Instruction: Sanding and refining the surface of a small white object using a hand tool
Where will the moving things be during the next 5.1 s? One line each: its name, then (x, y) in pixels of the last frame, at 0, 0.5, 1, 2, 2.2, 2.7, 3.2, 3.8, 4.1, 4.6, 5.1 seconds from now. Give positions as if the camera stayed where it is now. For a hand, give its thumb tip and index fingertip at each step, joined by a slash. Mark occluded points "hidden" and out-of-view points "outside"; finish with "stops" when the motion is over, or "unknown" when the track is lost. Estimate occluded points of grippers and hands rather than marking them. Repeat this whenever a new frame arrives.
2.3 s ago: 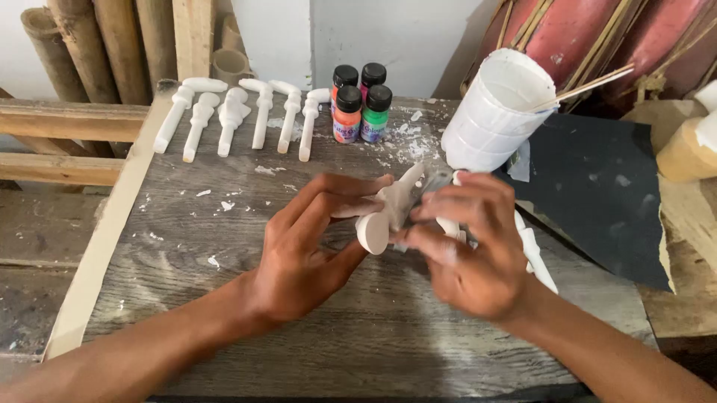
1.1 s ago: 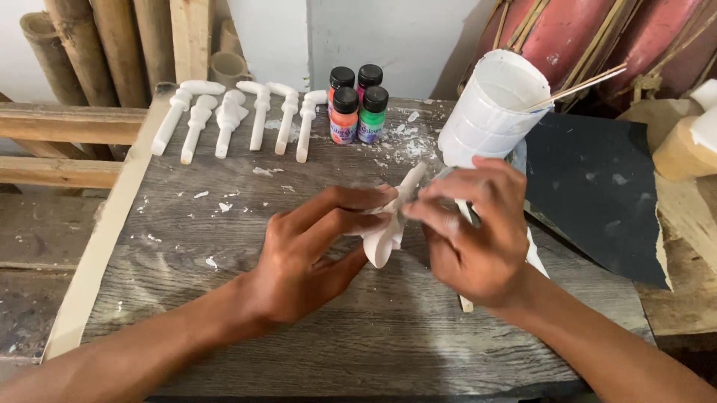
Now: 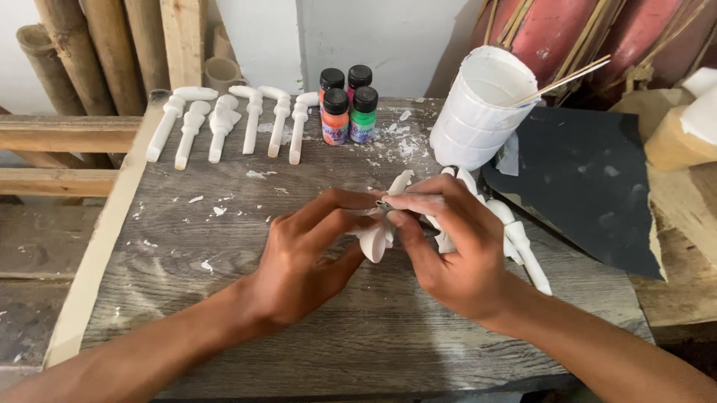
white carved figurine: (381, 224) (380, 223) (371, 201) (393, 250) (396, 261) (395, 252) (399, 257) (401, 260) (402, 262) (401, 256) (395, 239)
small folded gray sandpaper: (385, 207) (391, 201) (402, 197) (398, 216) (401, 232) (400, 231) (392, 240) (395, 249) (389, 253) (394, 239) (388, 220)
left hand: (368, 238)/(373, 220) (372, 235)/(370, 218) (366, 222)/(383, 192) (385, 280)/(378, 223) (390, 287)/(388, 230) (384, 274)/(369, 233) (392, 275)/(375, 238) (391, 277)/(381, 244) (388, 270)/(375, 245) (390, 274)/(381, 237) (385, 261)/(374, 225)
right hand: (398, 216)/(390, 196) (398, 210)/(395, 194) (414, 197)/(399, 181) (412, 218)/(406, 205) (423, 228)/(415, 219) (420, 222)/(416, 218) (413, 236)/(402, 226) (415, 241)/(409, 238) (408, 246)/(399, 241) (418, 230)/(409, 228) (406, 217)/(399, 211)

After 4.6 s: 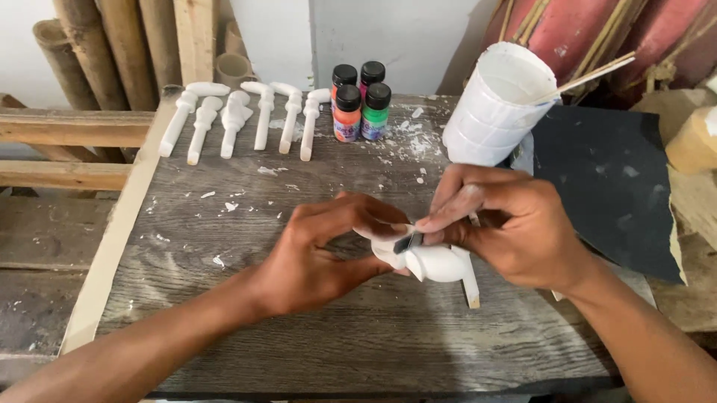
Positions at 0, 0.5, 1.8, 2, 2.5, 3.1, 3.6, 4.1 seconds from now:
white carved figurine: (414, 259) (408, 241) (407, 239) (401, 246) (409, 255) (412, 280) (410, 283) (394, 230)
small folded gray sandpaper: (408, 242) (401, 222) (398, 221) (440, 166) (409, 237) (449, 158) (448, 226) (442, 212)
left hand: (402, 276)/(394, 239) (397, 263)/(387, 226) (395, 261)/(382, 226) (385, 265)/(382, 224) (399, 275)/(388, 236) (400, 294)/(398, 249) (390, 297)/(392, 243) (368, 236)/(393, 222)
right hand: (432, 233)/(423, 231) (420, 219)/(413, 213) (416, 212)/(411, 212) (452, 173)/(447, 158) (432, 226)/(423, 222) (456, 161)/(455, 149) (425, 251)/(427, 245) (437, 227)/(435, 222)

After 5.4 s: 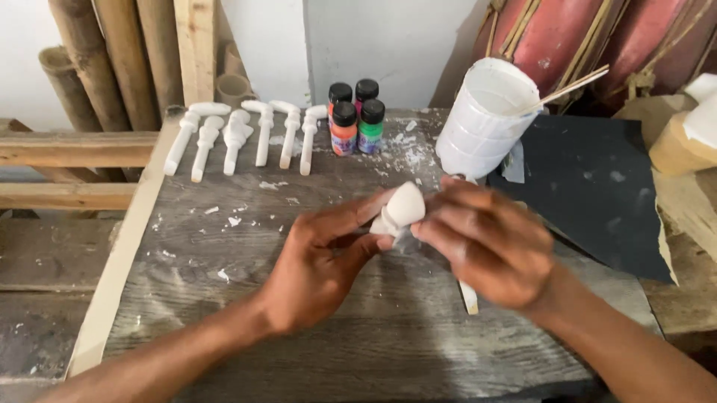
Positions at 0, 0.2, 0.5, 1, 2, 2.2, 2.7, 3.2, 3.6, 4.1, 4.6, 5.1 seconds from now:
white carved figurine: (395, 217) (395, 217) (395, 217) (394, 217) (396, 219) (394, 222) (390, 224) (396, 228) (392, 234) (380, 202) (374, 192) (375, 193)
small folded gray sandpaper: (408, 237) (406, 238) (403, 239) (410, 233) hidden hidden (405, 245) (408, 245) (437, 177) (437, 199) (426, 214) (424, 212)
left hand: (392, 242)/(397, 184) (389, 240)/(396, 189) (389, 239)/(394, 190) (393, 243)/(398, 191) (391, 241)/(403, 193) (388, 243)/(410, 202) (380, 241)/(404, 198) (384, 243)/(407, 199) (382, 246)/(416, 219) (373, 226)/(394, 178) (370, 215)/(384, 170) (367, 216)/(379, 168)
right hand: (416, 235)/(422, 224) (432, 229)/(431, 212) (418, 234)/(415, 226) (420, 230)/(423, 224) (426, 229)/(423, 223) (435, 208)/(427, 215) (408, 234)/(407, 237) (413, 238)/(410, 236) (459, 171)/(454, 177) (429, 210)/(406, 194) (425, 218)/(391, 208) (425, 215)/(392, 206)

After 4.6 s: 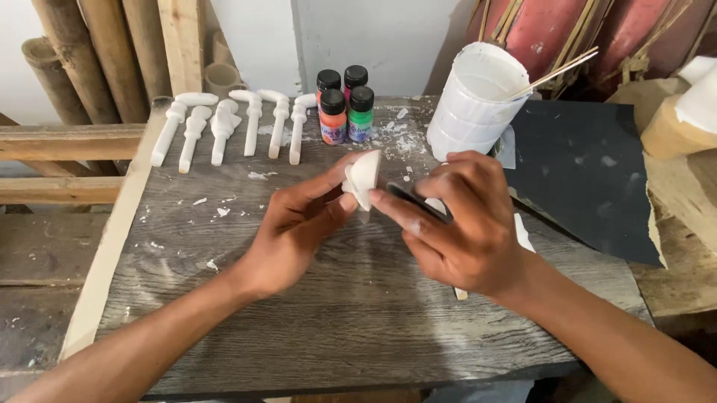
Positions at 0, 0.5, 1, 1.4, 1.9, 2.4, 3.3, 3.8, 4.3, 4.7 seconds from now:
white carved figurine: (361, 179) (361, 181) (363, 177) (374, 188) (377, 195) (374, 187) (380, 182) stops
small folded gray sandpaper: (412, 200) (411, 199) (409, 182) (390, 214) (399, 200) (383, 206) (396, 196) (393, 198) (400, 195) (402, 186)
left hand: (356, 203)/(370, 157) (354, 204)/(366, 155) (360, 198)/(376, 148) (372, 217)/(380, 163) (374, 224)/(383, 172) (365, 213)/(375, 167) (373, 210)/(379, 162) stops
right hand: (411, 205)/(376, 195) (412, 202)/(378, 193) (417, 191)/(424, 162) (403, 202)/(401, 201) (412, 192)/(402, 192) (399, 193)/(389, 197) (421, 176)/(406, 185) (414, 178)/(403, 190) (408, 181)/(408, 188) (413, 172)/(404, 181)

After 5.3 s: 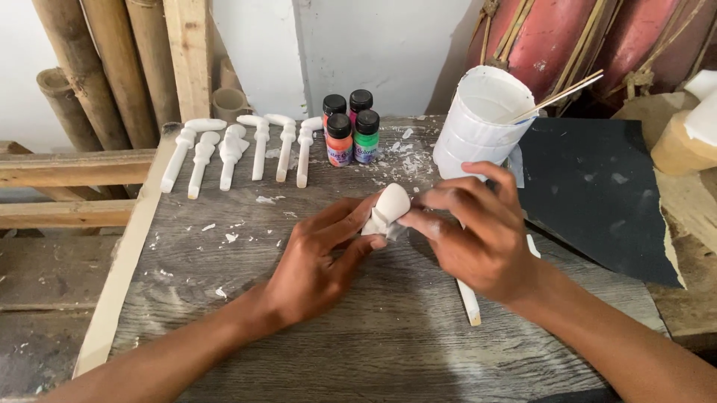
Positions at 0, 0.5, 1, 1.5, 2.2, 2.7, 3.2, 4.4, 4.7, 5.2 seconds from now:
white carved figurine: (385, 214) (388, 218) (382, 221) (384, 227) (386, 234) (389, 243) (386, 240) (377, 239) (377, 238) (383, 246)
small folded gray sandpaper: (399, 229) (403, 230) (412, 207) (407, 222) (418, 207) (419, 212) (420, 218) (384, 230) (386, 235) hidden
left hand: (380, 239)/(385, 193) (384, 247)/(384, 197) (381, 244)/(398, 226) (380, 246)/(404, 219) (395, 269)/(387, 212) (391, 263)/(398, 210) (388, 256)/(396, 212) (397, 266)/(385, 215) (394, 266)/(386, 197) (400, 274)/(383, 227)
right hand: (414, 206)/(412, 216) (425, 210)/(417, 219) (423, 194)/(418, 193) (407, 236)/(407, 235) (410, 222)/(424, 220) (420, 234)/(415, 231) (416, 236)/(413, 233) (421, 240)/(397, 223) (404, 242)/(391, 224) (416, 245)/(410, 230)

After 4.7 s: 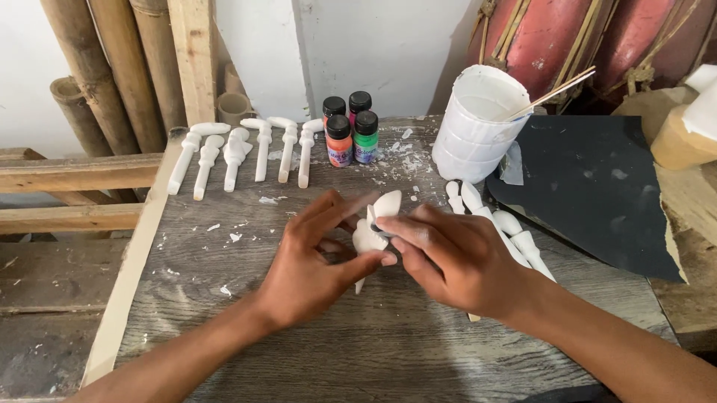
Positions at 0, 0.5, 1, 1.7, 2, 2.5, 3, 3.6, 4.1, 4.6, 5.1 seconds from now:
white carved figurine: (372, 233) (378, 241) (379, 241) (379, 247) (377, 247) (375, 246) (377, 257) (378, 259) (376, 259) (378, 254) (375, 184)
small folded gray sandpaper: (380, 229) hidden hidden hidden (412, 252) (412, 230) (411, 227) (409, 232) (413, 258) (410, 238) (391, 152)
left hand: (389, 260)/(380, 194) (394, 267)/(378, 223) (392, 269)/(374, 218) (390, 269)/(371, 230) (391, 269)/(368, 234) (388, 264)/(361, 227) (396, 277)/(363, 248) (393, 281)/(362, 250) (391, 279)/(363, 249) (396, 274)/(365, 245) (393, 201)/(369, 172)
right hand: (398, 237)/(384, 219) (410, 240)/(403, 224) (411, 237)/(406, 226) (410, 235)/(400, 226) (397, 252)/(394, 231) (403, 238)/(398, 212) (404, 236)/(403, 212) (397, 245)/(395, 228) (393, 250)/(387, 232) (401, 237)/(389, 225) (385, 145)/(379, 137)

